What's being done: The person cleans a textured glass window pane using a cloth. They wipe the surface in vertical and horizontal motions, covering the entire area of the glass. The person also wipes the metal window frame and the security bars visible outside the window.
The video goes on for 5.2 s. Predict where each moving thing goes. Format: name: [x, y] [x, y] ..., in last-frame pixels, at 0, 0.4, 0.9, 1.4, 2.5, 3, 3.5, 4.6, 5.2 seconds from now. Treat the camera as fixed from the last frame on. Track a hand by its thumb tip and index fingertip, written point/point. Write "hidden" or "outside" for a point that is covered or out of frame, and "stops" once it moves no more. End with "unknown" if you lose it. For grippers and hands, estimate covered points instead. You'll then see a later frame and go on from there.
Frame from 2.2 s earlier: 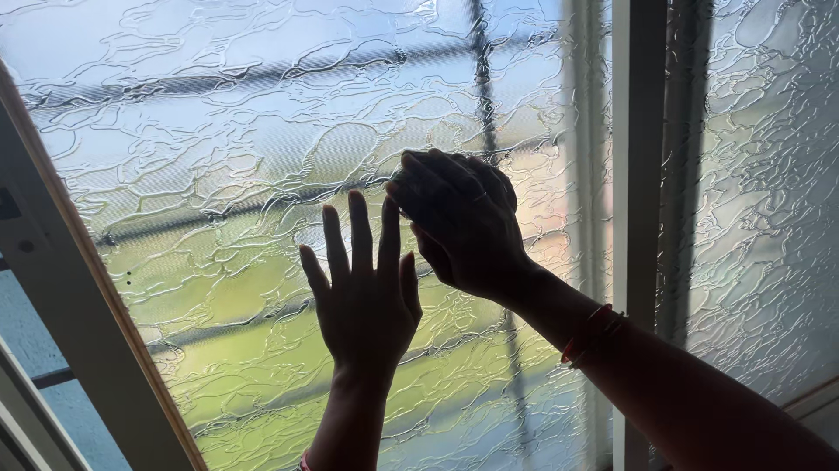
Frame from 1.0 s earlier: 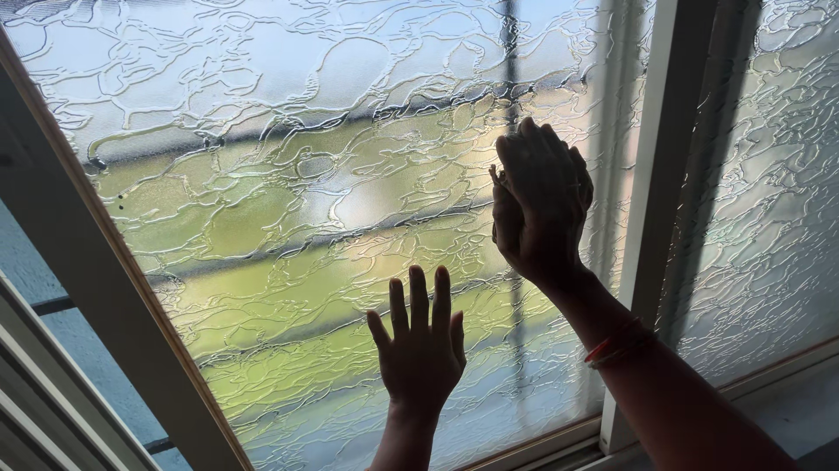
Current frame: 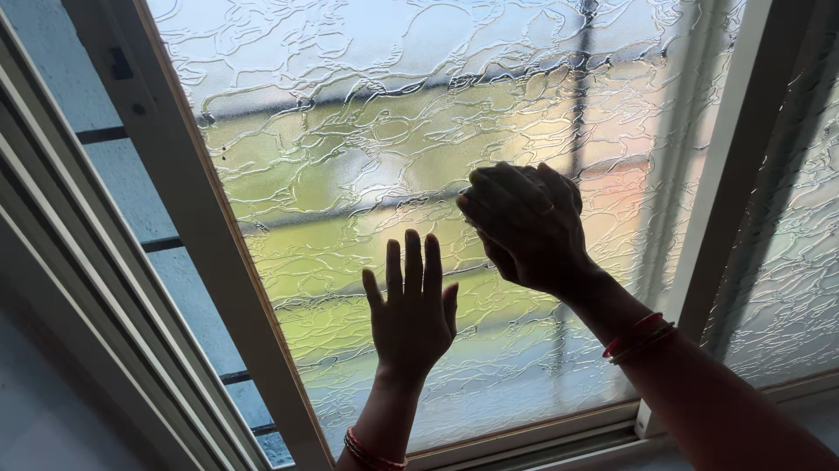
crumpled beige cleaning cloth: [524, 203] [440, 189] [446, 267] [324, 192] [195, 315] outside [290, 306] [416, 465] [427, 286]
left hand: [455, 286]/[430, 238] [436, 333]/[396, 286] [366, 246]/[327, 197] [357, 337]/[330, 289] outside/[246, 440] outside/[220, 460] [282, 378]/[220, 322] outside/[388, 468] [371, 320]/[372, 278]
right hand: [482, 224]/[464, 198] [399, 208]/[371, 179] [417, 305]/[384, 289] [284, 221]/[248, 189] [156, 342]/[125, 317] outside [282, 329]/[235, 304] outside/[380, 460] [393, 306]/[392, 260]

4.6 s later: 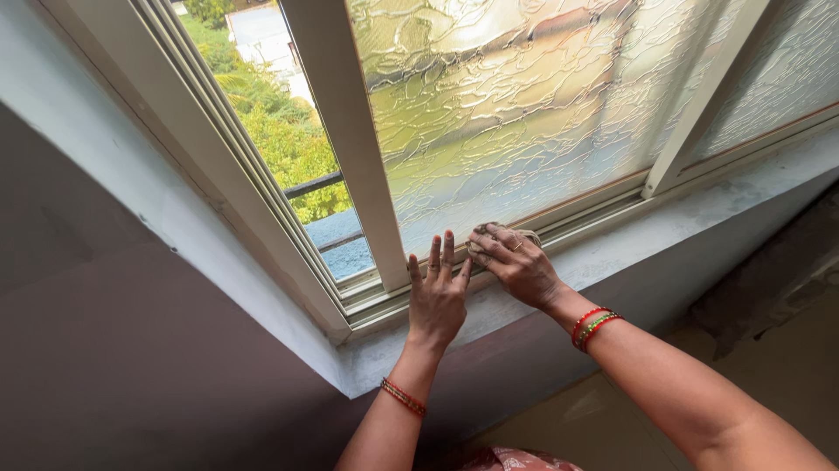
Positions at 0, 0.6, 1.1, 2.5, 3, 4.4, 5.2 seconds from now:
crumpled beige cleaning cloth: [503, 245] [555, 42] [548, 155] [622, 128] [624, 196] [654, 168] [568, 219]
left hand: [450, 281]/[471, 258] [475, 105]/[486, 49] [510, 152]/[491, 109] [558, 179]/[579, 140] [564, 236]/[590, 201] [597, 209]/[604, 175] [503, 285]/[491, 249]
right hand: [486, 262]/[470, 248] [512, 77]/[515, 19] [519, 178]/[509, 159] [576, 164]/[594, 120] [613, 213]/[599, 199] [620, 189]/[647, 151] [560, 241]/[557, 202]

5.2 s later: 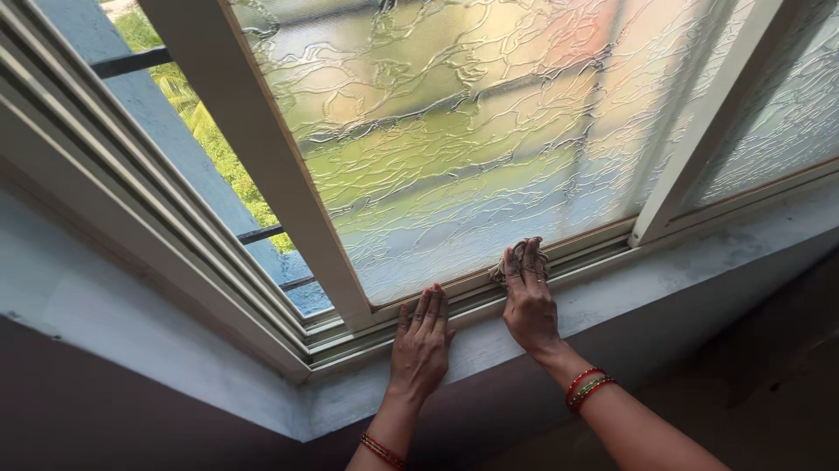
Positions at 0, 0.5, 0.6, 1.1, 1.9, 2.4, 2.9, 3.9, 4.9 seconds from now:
crumpled beige cleaning cloth: [522, 264] [411, 306] [390, 318] [390, 332] [318, 214] [361, 296] [292, 202] outside hidden
left hand: [452, 329]/[441, 291] [354, 371]/[327, 334] [339, 377]/[309, 340] [330, 393]/[316, 337] [353, 376]/[310, 343] [351, 358]/[316, 317] [315, 336]/[246, 261] [356, 270]/[228, 211] outside
right hand: [513, 286]/[509, 247] [405, 326]/[395, 290] [382, 335]/[372, 299] [390, 345]/[374, 328] [303, 257]/[274, 240] [353, 330]/[328, 315] [274, 234]/[219, 212] [147, 47]/outside unknown

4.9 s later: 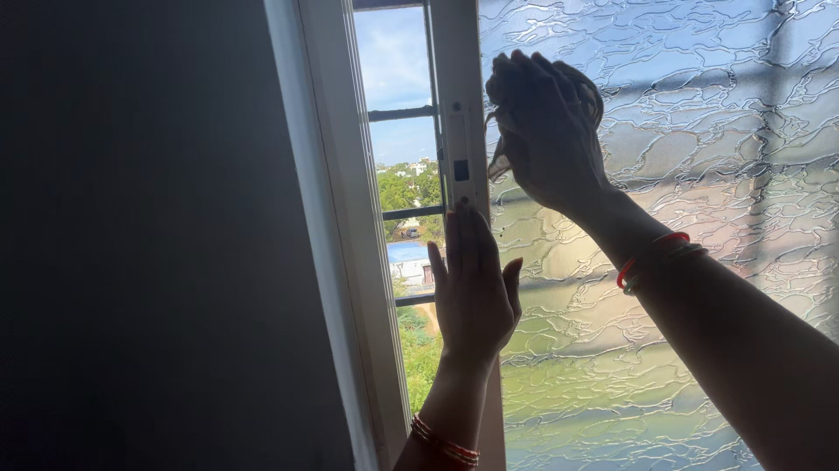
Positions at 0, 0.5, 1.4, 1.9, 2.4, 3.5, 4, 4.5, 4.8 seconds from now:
crumpled beige cleaning cloth: [545, 105] [524, 146] [549, 8] [598, 184] [716, 25] outside [761, 31] outside outside
left hand: [518, 260]/[474, 213] [522, 259]/[472, 212] [519, 254]/[476, 208] [525, 199]/[503, 145] [564, 85]/[554, 31] [567, 71]/[562, 16] [679, 70]/outside [714, 64]/[710, 1] [705, 96]/[701, 36]
right hand: [507, 120]/[497, 76] [486, 177]/[474, 132] [501, 25]/outside [548, 214]/[546, 178] [678, 19]/outside [785, 18]/outside [719, 44]/outside outside outside

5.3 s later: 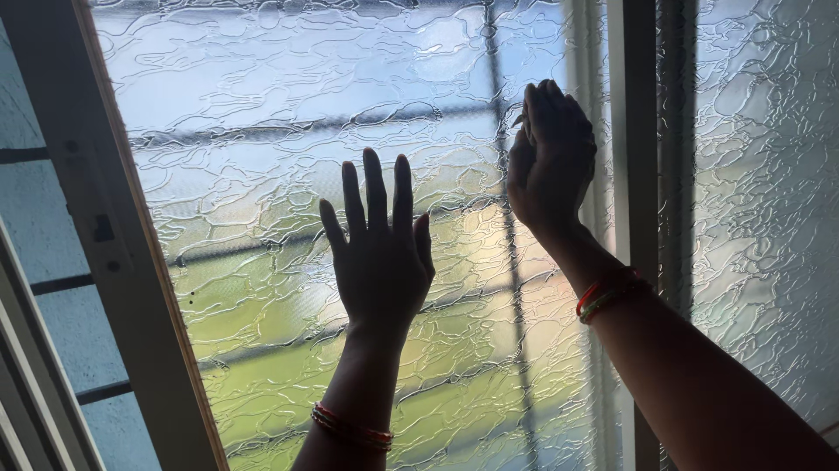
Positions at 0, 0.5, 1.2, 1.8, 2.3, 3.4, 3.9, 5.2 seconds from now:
crumpled beige cleaning cloth: [551, 127] [480, 253] [422, 162] [457, 288] [436, 189] [229, 427] [133, 417] [383, 470]
left hand: [427, 214]/[400, 158] [390, 236]/[392, 170] [285, 270]/[240, 215] [257, 280]/[239, 226] [259, 287]/[234, 232] [161, 462]/[127, 398] outside [308, 370]/[274, 313]
right hand: [523, 128]/[532, 85] [452, 272]/[428, 249] [389, 169]/[382, 126] [435, 309]/[402, 303] [406, 200]/[394, 165] [192, 454]/[127, 436] outside/[21, 446] outside

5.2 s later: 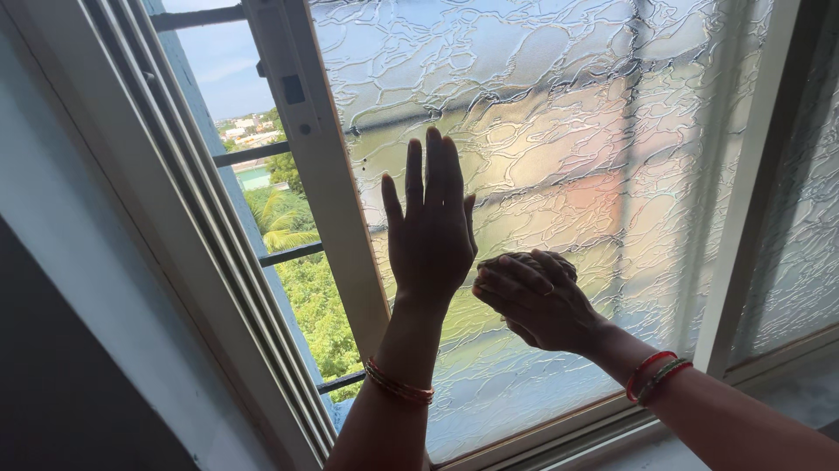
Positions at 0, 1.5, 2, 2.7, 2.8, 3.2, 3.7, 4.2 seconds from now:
crumpled beige cleaning cloth: [530, 277] [681, 164] [687, 161] [717, 127] [717, 147] [696, 264] [679, 340] [685, 174]
left hand: [471, 195]/[446, 141] [620, 188]/[617, 137] [611, 206]/[608, 159] [617, 268]/[616, 229] [618, 267]/[617, 228] [610, 330]/[605, 298] [614, 347]/[610, 313] [612, 202]/[591, 156]
right hand: [502, 308]/[475, 287] [650, 174]/[648, 133] [654, 178]/[662, 137] [691, 136]/[703, 95] [689, 157]/[700, 118] [666, 278]/[678, 245] [656, 356]/[655, 324] [655, 190]/[647, 157]

